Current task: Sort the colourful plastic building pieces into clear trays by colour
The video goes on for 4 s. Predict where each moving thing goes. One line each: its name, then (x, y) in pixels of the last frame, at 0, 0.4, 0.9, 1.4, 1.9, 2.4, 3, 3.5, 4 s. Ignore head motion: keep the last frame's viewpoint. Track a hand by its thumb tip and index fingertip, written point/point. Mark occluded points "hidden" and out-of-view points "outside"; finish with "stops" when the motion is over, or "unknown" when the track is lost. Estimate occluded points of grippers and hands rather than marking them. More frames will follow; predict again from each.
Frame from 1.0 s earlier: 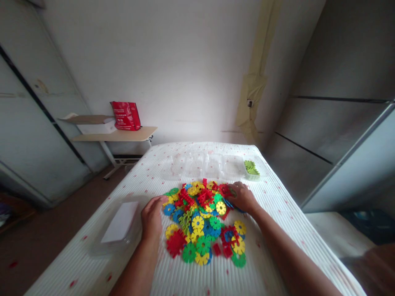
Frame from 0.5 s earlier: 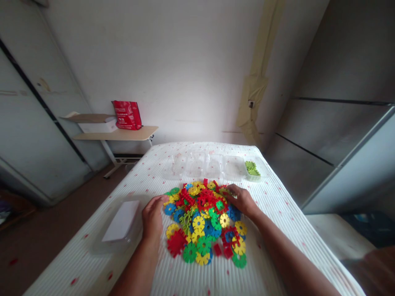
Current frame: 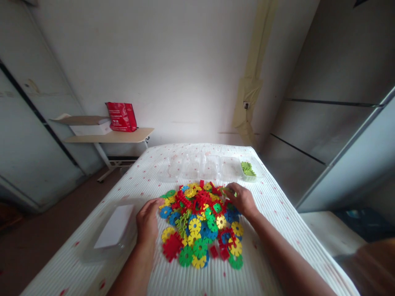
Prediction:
light green gear piece: (230, 192) (238, 180) (252, 166) (249, 167) hidden hidden hidden hidden hidden
bunch of light green gear pieces: (183, 222) (183, 222) (183, 222) (183, 222) (183, 222) (183, 222) (183, 222) (202, 201) (218, 182)
right hand: (227, 191)/(226, 192) (241, 180)/(241, 177) (253, 167)/(251, 165) (251, 167)/(250, 164) (229, 197)/(224, 188) (233, 193)/(234, 186) (192, 222)/(177, 207) (184, 233)/(174, 226) (218, 187)/(215, 179)

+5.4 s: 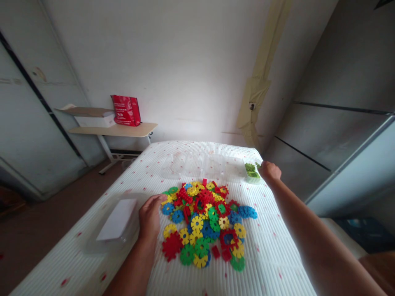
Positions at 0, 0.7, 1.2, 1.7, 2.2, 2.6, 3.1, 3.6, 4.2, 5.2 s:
light green gear piece: hidden hidden hidden (182, 201) (187, 197) (248, 163) (252, 167) hidden hidden hidden
left hand: (162, 197)/(164, 197) (162, 197)/(164, 197) (159, 197)/(162, 197) (160, 197)/(162, 197) (160, 197)/(162, 196) (161, 197)/(163, 197) (161, 197)/(162, 197) (162, 197)/(163, 197) (181, 205)/(181, 195) (186, 203)/(195, 192)
right hand: (261, 169)/(261, 168) (248, 160)/(246, 162) (178, 216)/(175, 216) (178, 210)/(176, 205) (189, 197)/(189, 200) (253, 165)/(251, 166) (256, 164)/(255, 165) (252, 171)/(248, 169) (216, 220)/(211, 200) (232, 200)/(227, 194)

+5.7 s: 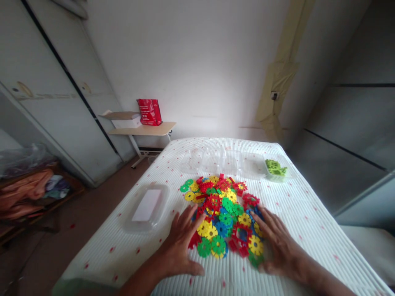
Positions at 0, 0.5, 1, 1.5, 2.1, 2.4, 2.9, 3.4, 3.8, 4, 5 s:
red gear piece: hidden hidden hidden hidden (225, 182) (238, 183) (235, 178) (231, 174) (193, 156) (192, 168) (192, 168)
left hand: (203, 271)/(203, 215) (217, 215)/(216, 195) (191, 199)/(194, 190) (196, 194)/(200, 188) (227, 188)/(224, 185) (236, 189)/(240, 177) (245, 203)/(252, 191) (227, 181)/(235, 165) (188, 163)/(195, 151) (189, 167)/(196, 153) (215, 210)/(221, 193)
right hand: (259, 261)/(254, 214) (237, 211)/(233, 198) (258, 195)/(256, 193) (257, 196)/(254, 195) (259, 195)/(256, 196) (266, 193)/(263, 192) (268, 192)/(266, 192) (267, 193)/(265, 193) stops

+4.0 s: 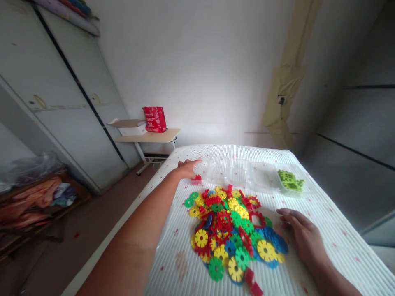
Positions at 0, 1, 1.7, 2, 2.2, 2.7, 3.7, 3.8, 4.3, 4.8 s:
red gear piece: (223, 221) (223, 221) (226, 224) (227, 223) (226, 221) (229, 221) (200, 179) stops
left hand: (194, 178)/(201, 162) (224, 232)/(230, 211) (225, 242)/(225, 216) (222, 234)/(225, 213) (224, 228)/(226, 207) (226, 230)/(228, 209) (211, 189)/(213, 178) (225, 210)/(232, 198) (246, 240)/(247, 243) (199, 206)/(204, 203)

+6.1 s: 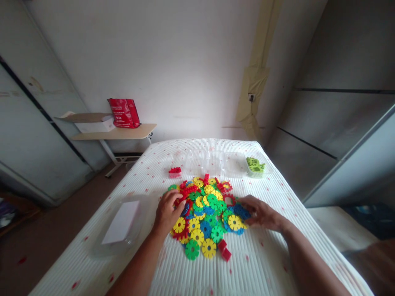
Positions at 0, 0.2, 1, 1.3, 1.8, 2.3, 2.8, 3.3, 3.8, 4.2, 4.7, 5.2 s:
blue flower-shaped disc: (242, 212) (242, 211) (243, 212) (247, 208) (241, 209) (248, 201) (251, 201) (249, 199) (248, 201) (248, 184) (230, 163) (230, 163)
right hand: (247, 221)/(238, 203) (245, 219)/(240, 209) (246, 218)/(239, 212) (249, 213)/(241, 205) (239, 214)/(234, 205) (246, 205)/(242, 198) (252, 207)/(249, 194) (249, 205)/(246, 196) (247, 204)/(244, 197) (247, 188)/(244, 181) (238, 162)/(235, 161) (247, 190)/(244, 191)

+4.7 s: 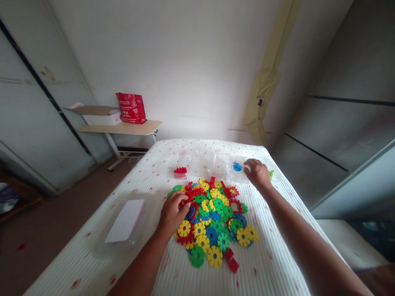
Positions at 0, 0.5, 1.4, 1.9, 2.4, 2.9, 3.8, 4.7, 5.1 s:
red gear piece: hidden hidden (183, 199) (181, 199) (175, 169) (183, 170) stops
yellow flower-shaped disc: (252, 234) (252, 234) (252, 234) (252, 234) (252, 234) (252, 234) (252, 234) (256, 231) (257, 227)
left hand: (187, 203)/(188, 200) (187, 203)/(188, 200) (186, 203)/(186, 193) (184, 203)/(185, 194) (176, 174)/(176, 172) (182, 172)/(182, 167) (176, 196)/(177, 195) stops
right hand: (247, 168)/(244, 166) (255, 198)/(252, 198) (252, 199)/(249, 199) (251, 199)/(249, 199) (250, 200)/(248, 200) (251, 200)/(248, 200) (250, 200)/(248, 201) (261, 241)/(257, 232) (258, 235)/(257, 227)

